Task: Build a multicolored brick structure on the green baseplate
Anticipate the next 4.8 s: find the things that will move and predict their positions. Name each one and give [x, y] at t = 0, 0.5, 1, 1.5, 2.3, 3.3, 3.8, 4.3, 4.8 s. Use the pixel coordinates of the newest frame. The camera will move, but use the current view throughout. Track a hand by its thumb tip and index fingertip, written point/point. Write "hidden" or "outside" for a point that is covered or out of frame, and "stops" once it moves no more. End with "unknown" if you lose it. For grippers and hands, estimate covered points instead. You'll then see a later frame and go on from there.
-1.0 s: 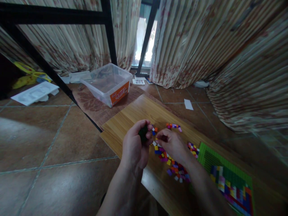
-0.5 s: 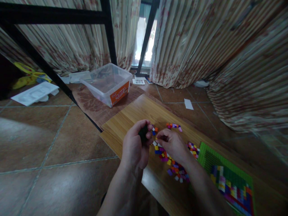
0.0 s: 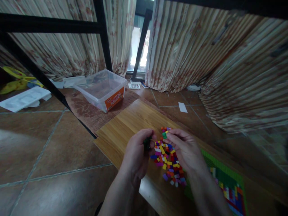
handful of dark green bricks: [147, 143] [158, 141] [159, 142] [175, 149] [228, 191] [214, 172] [213, 175] [213, 176] [214, 182]
small dark green brick: [165, 136] [168, 138] [171, 140] [187, 150] hidden [241, 187] [238, 186] [238, 186] hidden
left hand: [153, 130]/[154, 133] [170, 133]/[169, 140] [176, 135]/[170, 143] [197, 145]/[186, 152] [244, 185]/[230, 180] [220, 164]/[220, 165] [220, 166]/[221, 169] [219, 168]/[222, 171] [223, 173]/[223, 175]
right hand: [167, 134]/[169, 133] [171, 138]/[174, 137] [178, 141]/[178, 139] [192, 151]/[184, 147] [274, 204]/[269, 200] [243, 189]/[235, 180] [246, 192]/[238, 181] [245, 190]/[239, 181] [243, 185]/[238, 178]

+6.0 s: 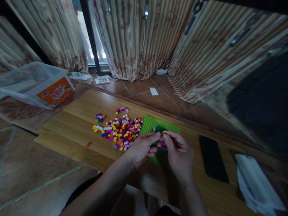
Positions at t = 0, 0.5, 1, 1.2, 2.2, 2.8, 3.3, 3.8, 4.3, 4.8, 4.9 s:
small dark green brick: [162, 134] [170, 136] [167, 136] [167, 135] hidden hidden hidden hidden hidden hidden hidden
left hand: [164, 133]/[162, 141] [152, 130]/[152, 132] [151, 131]/[152, 133] [151, 131]/[152, 133] [148, 132]/[154, 132] [155, 134]/[158, 133] [162, 138]/[165, 137] [164, 137]/[164, 134] [158, 132]/[158, 133] [155, 131]/[156, 133] [155, 131]/[156, 134]
right hand: [166, 136]/[163, 133] [171, 138]/[169, 135] [169, 137]/[168, 134] [167, 136]/[168, 134] [169, 135]/[170, 133] [162, 137]/[161, 133] [160, 142]/[159, 137] [159, 145]/[157, 140] [174, 135]/[174, 133] [170, 132]/[169, 130] [170, 132]/[168, 130]

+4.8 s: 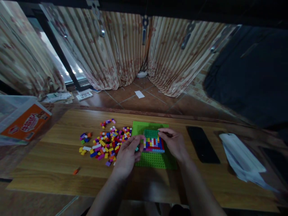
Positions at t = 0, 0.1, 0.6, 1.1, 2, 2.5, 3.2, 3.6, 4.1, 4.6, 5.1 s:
handful of dark green bricks: [137, 148] [137, 147] [138, 149] [139, 150] [142, 153] [142, 152] [138, 149] stops
small dark green brick: hidden hidden hidden hidden hidden [151, 144] [163, 133] [164, 132] [161, 132] stops
left hand: [142, 137]/[145, 138] [142, 137]/[145, 139] [143, 138]/[145, 140] [144, 139]/[147, 141] [149, 144]/[151, 132] [149, 142]/[151, 134] [145, 140]/[146, 137] stops
right hand: [159, 132]/[157, 131] [158, 133]/[157, 131] [158, 133]/[157, 131] [158, 133]/[156, 132] [150, 143]/[143, 143] [152, 145]/[149, 144] [165, 135]/[162, 133] [167, 133]/[162, 131] [161, 132]/[159, 131] [158, 134]/[159, 131] [158, 133]/[158, 130]

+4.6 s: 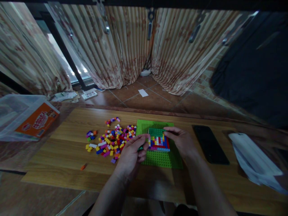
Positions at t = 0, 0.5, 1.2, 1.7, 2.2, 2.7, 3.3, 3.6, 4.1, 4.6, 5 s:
handful of dark green bricks: [141, 148] [142, 148] [143, 146] [145, 149] [147, 149] [140, 146] stops
small dark green brick: hidden hidden hidden [154, 139] [162, 138] [169, 131] [166, 131] [166, 130] [166, 131] [164, 131] [164, 131]
right hand: [163, 132]/[163, 129] [163, 132]/[163, 129] [166, 131]/[167, 126] [158, 141]/[154, 138] [164, 138]/[162, 137] [170, 132]/[168, 131] [167, 132]/[165, 131] [167, 131]/[164, 130] stops

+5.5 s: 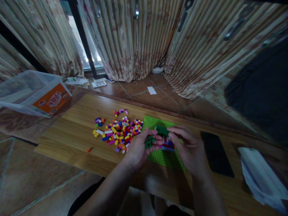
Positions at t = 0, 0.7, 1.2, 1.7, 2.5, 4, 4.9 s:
handful of dark green bricks: [149, 142] [148, 142] [145, 142] [144, 142] [148, 143] [142, 142] [143, 140]
small dark green brick: hidden [161, 136] [177, 133] [172, 132] hidden hidden hidden
left hand: [149, 128]/[157, 133] [147, 129]/[154, 131] [150, 137]/[151, 131] [150, 136]/[152, 130] [151, 134]/[154, 132] [146, 136]/[145, 129] [147, 131]/[150, 130]
right hand: [171, 134]/[167, 132] [162, 137]/[160, 135] [179, 135]/[177, 133] [173, 133]/[171, 133] [175, 132]/[174, 130] [176, 132]/[176, 135] [174, 132]/[175, 136]

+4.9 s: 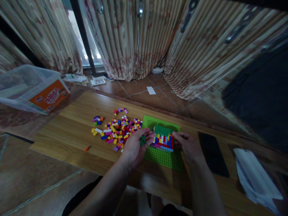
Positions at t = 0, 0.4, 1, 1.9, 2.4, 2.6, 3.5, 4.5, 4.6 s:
handful of dark green bricks: [143, 140] [145, 140] [147, 143] hidden hidden [149, 132] hidden hidden hidden
small dark green brick: hidden hidden [148, 139] [156, 137] [162, 135] [177, 132] [172, 133] stops
left hand: [147, 131]/[149, 130] [144, 125]/[152, 129] [142, 123]/[154, 128] [156, 136]/[155, 138] [154, 136]/[153, 136] [151, 133]/[149, 135] [152, 134]/[150, 135] [154, 135]/[151, 137] [154, 134]/[152, 138]
right hand: [173, 132]/[174, 136] [176, 133]/[177, 134] [152, 141]/[148, 138] [157, 139]/[157, 134] [164, 137]/[162, 134] [178, 133]/[176, 131] [173, 134]/[172, 134] [171, 133]/[172, 134] [171, 132]/[171, 133]

